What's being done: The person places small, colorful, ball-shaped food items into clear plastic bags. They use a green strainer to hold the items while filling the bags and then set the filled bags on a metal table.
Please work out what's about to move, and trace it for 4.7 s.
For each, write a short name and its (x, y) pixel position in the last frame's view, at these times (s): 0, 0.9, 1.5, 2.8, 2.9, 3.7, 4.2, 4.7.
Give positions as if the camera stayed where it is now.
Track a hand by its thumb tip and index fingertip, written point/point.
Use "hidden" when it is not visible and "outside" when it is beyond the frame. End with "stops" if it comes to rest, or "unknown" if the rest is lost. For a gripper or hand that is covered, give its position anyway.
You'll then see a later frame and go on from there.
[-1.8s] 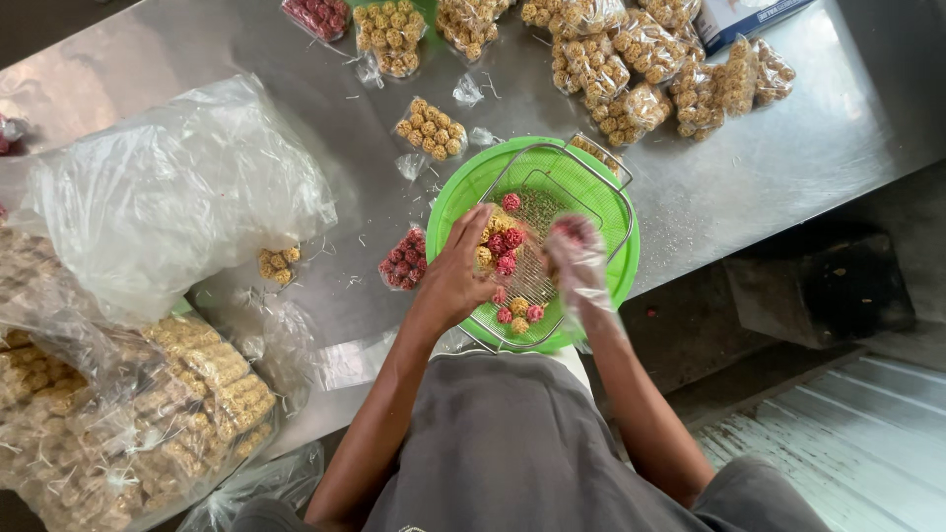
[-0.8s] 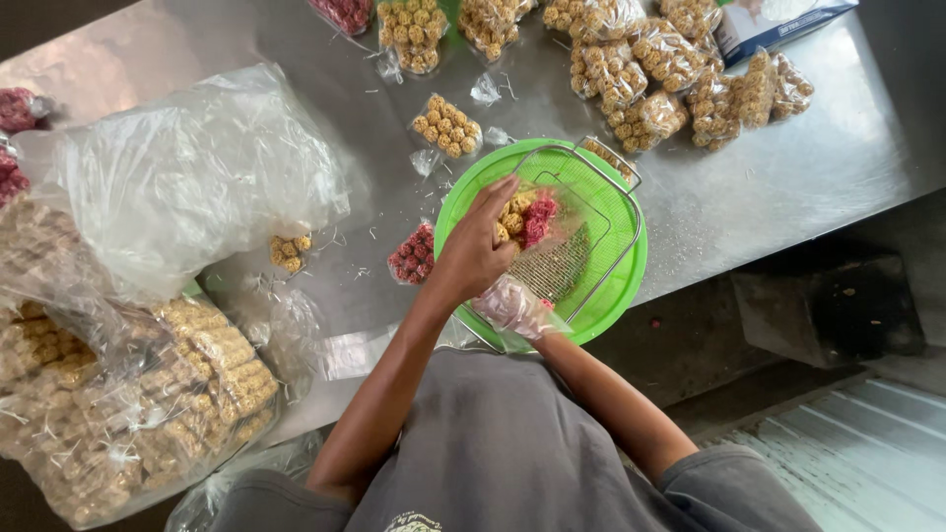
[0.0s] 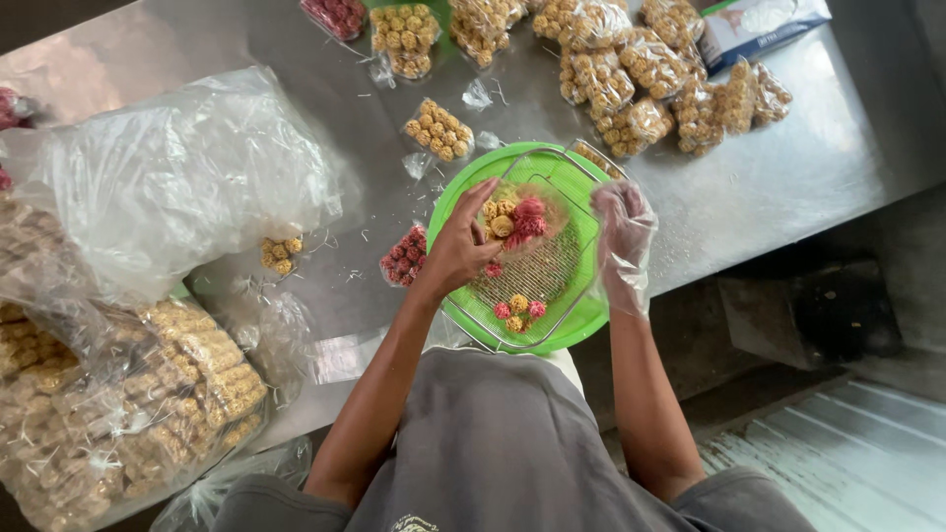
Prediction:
clear bag of mixed red and yellow balls: (519, 219) (511, 220) (518, 213) (514, 192) (520, 165) (516, 34) (484, 78) (484, 78)
small packet of yellow balls: (597, 160) (597, 160) (597, 160) (597, 160) (597, 160) (597, 160) (597, 160) (654, 147)
left hand: (497, 248)/(497, 175) (496, 224)/(491, 161) (495, 230)/(496, 163) (515, 188)/(513, 132) (519, 154)/(516, 96) (490, 86)/(465, 54) (373, 262)/(354, 264) (411, 278)/(384, 264)
right hand: (591, 194)/(586, 191) (509, 314)/(502, 293) (462, 280)/(454, 258) (555, 190)/(556, 178) (609, 182)/(610, 167) (613, 150)/(616, 154) (585, 159)/(592, 149) (640, 152)/(660, 140)

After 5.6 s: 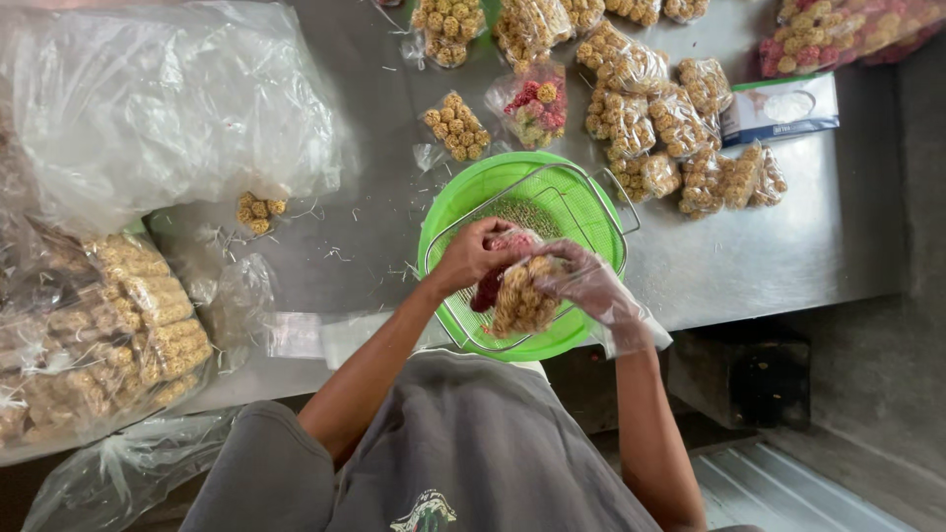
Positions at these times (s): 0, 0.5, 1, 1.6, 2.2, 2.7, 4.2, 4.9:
small packet of red balls: (497, 266) (522, 306) (528, 296) (534, 316) (549, 286) (539, 293) (542, 244) (484, 235)
small packet of yellow balls: (525, 296) (525, 297) (534, 287) (536, 282) (544, 265) (542, 266) (542, 226) (491, 214)
left hand: (521, 249)/(521, 233) (534, 277)/(533, 277) (538, 271)/(523, 267) (528, 257)/(532, 279) (535, 259)/(534, 271) (542, 259)/(541, 284) (462, 292)/(470, 304) (383, 261)/(403, 279)
right hand: (537, 284)/(536, 255) (544, 277)/(534, 279) (546, 280)/(544, 270) (550, 282)/(551, 272) (590, 275)/(586, 264) (564, 277)/(565, 267) (565, 210)/(566, 212) (504, 207)/(511, 201)

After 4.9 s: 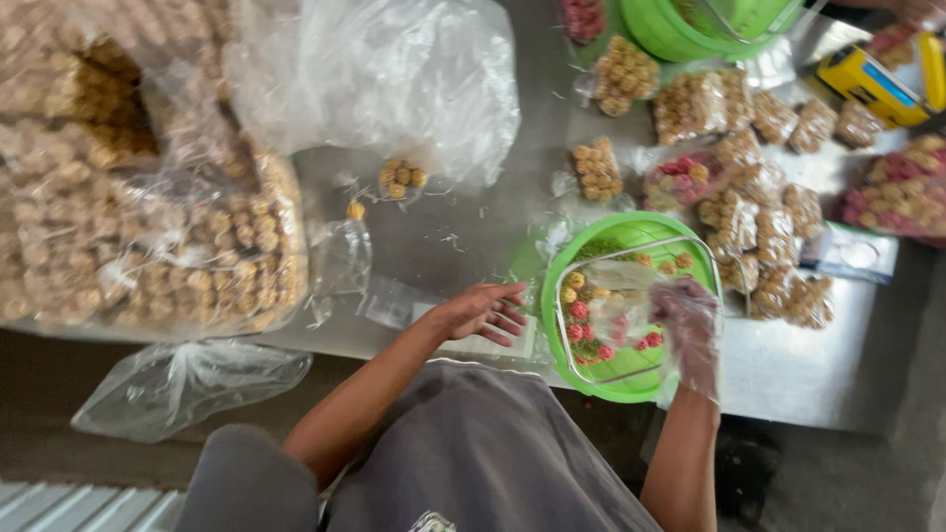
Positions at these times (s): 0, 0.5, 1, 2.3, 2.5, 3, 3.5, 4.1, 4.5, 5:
small packet of red balls: (621, 303) (339, 273) (190, 186) hidden hidden hidden hidden hidden hidden hidden
small packet of yellow balls: (621, 282) (341, 268) (192, 178) hidden hidden hidden hidden hidden hidden hidden
small packet of red balls: (584, 18) (584, 18) (584, 18) (584, 18) (584, 18) (584, 18) (571, 22) (531, 154) (493, 175) (499, 184)
small packet of yellow balls: (625, 72) (625, 72) (625, 72) (625, 72) (625, 72) (625, 72) (625, 72) (625, 72) (620, 87) (598, 110)
large translucent plastic bag: (381, 81) (381, 81) (381, 81) (380, 93) (382, 127) (369, 104) stops
left hand: (518, 281)/(520, 302) (333, 276)/(315, 271) (203, 195)/(170, 191) (331, 67)/(337, 59) (340, 97)/(345, 86) (236, 112)/(226, 98) (412, 137)/(418, 128) (544, 118)/(560, 91) (518, 141)/(536, 111) (524, 166)/(537, 138)
right hand: (656, 289)/(662, 286) (362, 189)/(358, 178) (328, 177)/(324, 177) (279, 139)/(283, 133) (339, 147)/(341, 145) (580, 21)/(611, 10) (564, 35)/(574, 4) (610, 81)/(584, 83) (648, 60)/(651, 75) (647, 110)/(649, 101)

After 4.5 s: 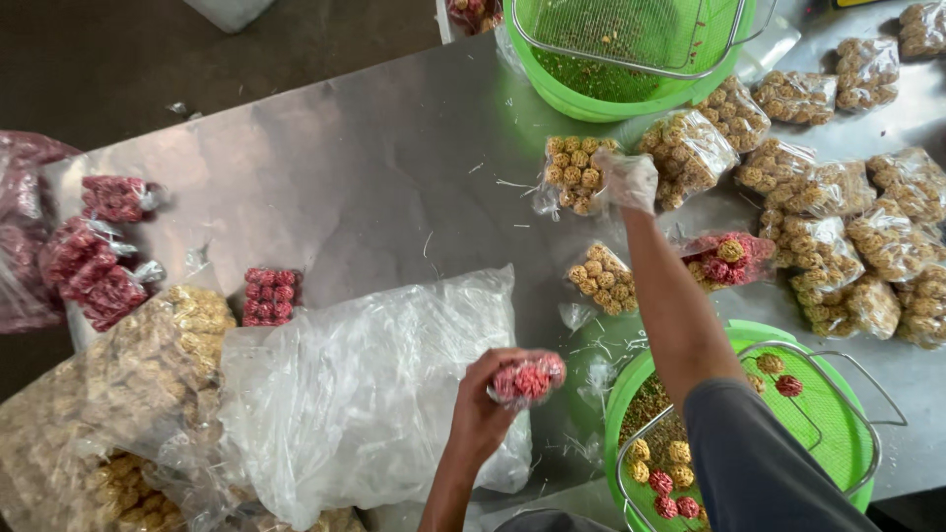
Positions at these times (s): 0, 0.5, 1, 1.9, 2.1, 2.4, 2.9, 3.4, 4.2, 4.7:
small packet of red balls: (526, 378) (546, 405) (704, 493) (795, 524) (784, 505) (760, 506) (720, 491) (701, 494) (548, 480) (575, 366)
small packet of yellow balls: (578, 167) (581, 225) (741, 435) (810, 518) (794, 506) (769, 500) (727, 477) (708, 517) (523, 484) (523, 430)
wire mesh strainer basket: (746, 440) (746, 440) (746, 440) (746, 440) (746, 440) (746, 440) (746, 440) (746, 440) (741, 448) (761, 415)
left hand: (533, 394)/(529, 358) (562, 444)/(554, 408) outside/(752, 509) outside/(786, 529) outside outside outside/(736, 526) (710, 512)/(700, 508) (516, 490)/(510, 486) (476, 513)/outside
right hand: (590, 145)/(603, 148) (633, 215)/(626, 197) (778, 460)/(751, 408) outside/(832, 515) outside/(828, 521) outside/(798, 531) outside/(750, 513) (728, 506)/(709, 496) (764, 513)/(766, 510) (796, 486)/(795, 477)

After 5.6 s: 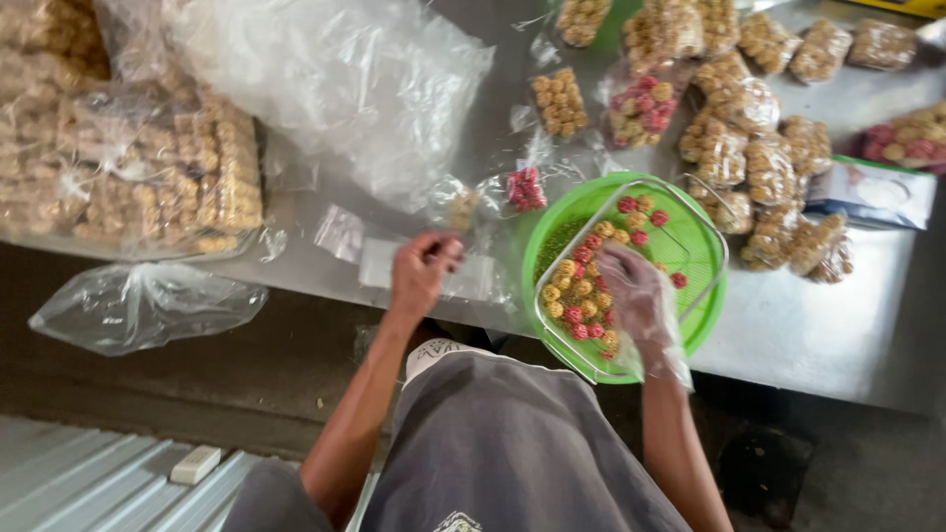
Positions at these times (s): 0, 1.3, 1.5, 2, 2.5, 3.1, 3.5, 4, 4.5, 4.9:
clear bag for mixed balls: (452, 233) (672, 322) (661, 319) (679, 340) (677, 326) (717, 305) (718, 336) (671, 331) (633, 313) (665, 323)
left hand: (452, 247)/(455, 241) (684, 308)/(695, 290) (684, 308)/(699, 291) (674, 334)/(697, 332) (689, 309)/(695, 302) (676, 308)/(717, 288) (709, 358)/(756, 333) (639, 337)/(700, 300) (627, 340)/(684, 285) (635, 348)/(684, 284)
right hand: (607, 266)/(611, 251) (761, 353)/(734, 315) (734, 357)/(701, 317) (791, 387)/(744, 330) (716, 342)/(724, 338) (785, 364)/(771, 370) (701, 363)/(715, 346) (698, 354)/(690, 324) (626, 320)/(654, 283) (665, 315)/(677, 293)

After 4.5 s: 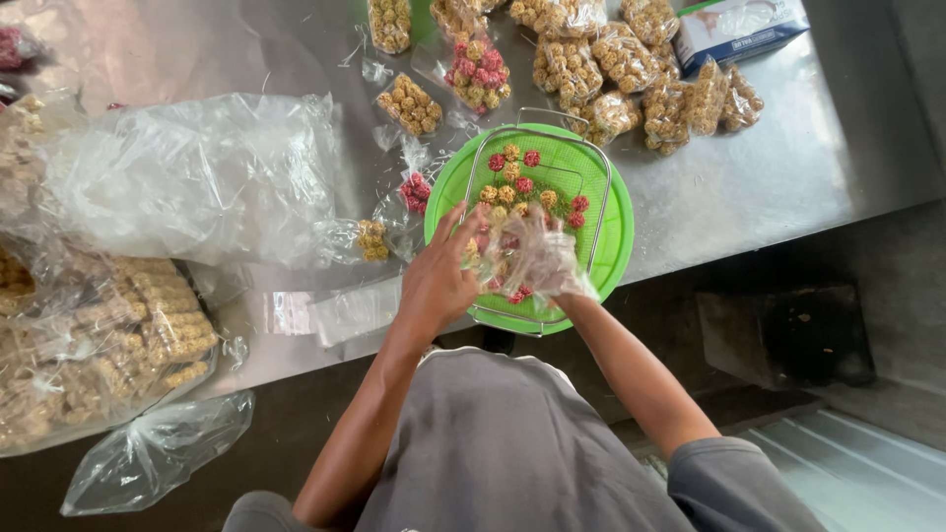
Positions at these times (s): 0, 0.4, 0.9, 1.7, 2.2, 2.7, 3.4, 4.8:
clear bag for mixed balls: (500, 251) (501, 246) (494, 243) (489, 242) (497, 251) (483, 244) (491, 241) (509, 222)
left hand: (460, 279)/(478, 209) (473, 282)/(479, 208) (480, 279)/(472, 202) (463, 264)/(458, 198) (473, 276)/(470, 207) (494, 291)/(511, 225) (468, 291)/(471, 203) (489, 237)/(487, 181)
right hand: (510, 260)/(515, 216) (535, 237)/(534, 213) (487, 251)/(485, 218) (492, 303)/(490, 282) (522, 269)/(527, 250) (483, 257)/(475, 234) (493, 227)/(499, 203) (549, 206)/(550, 196)

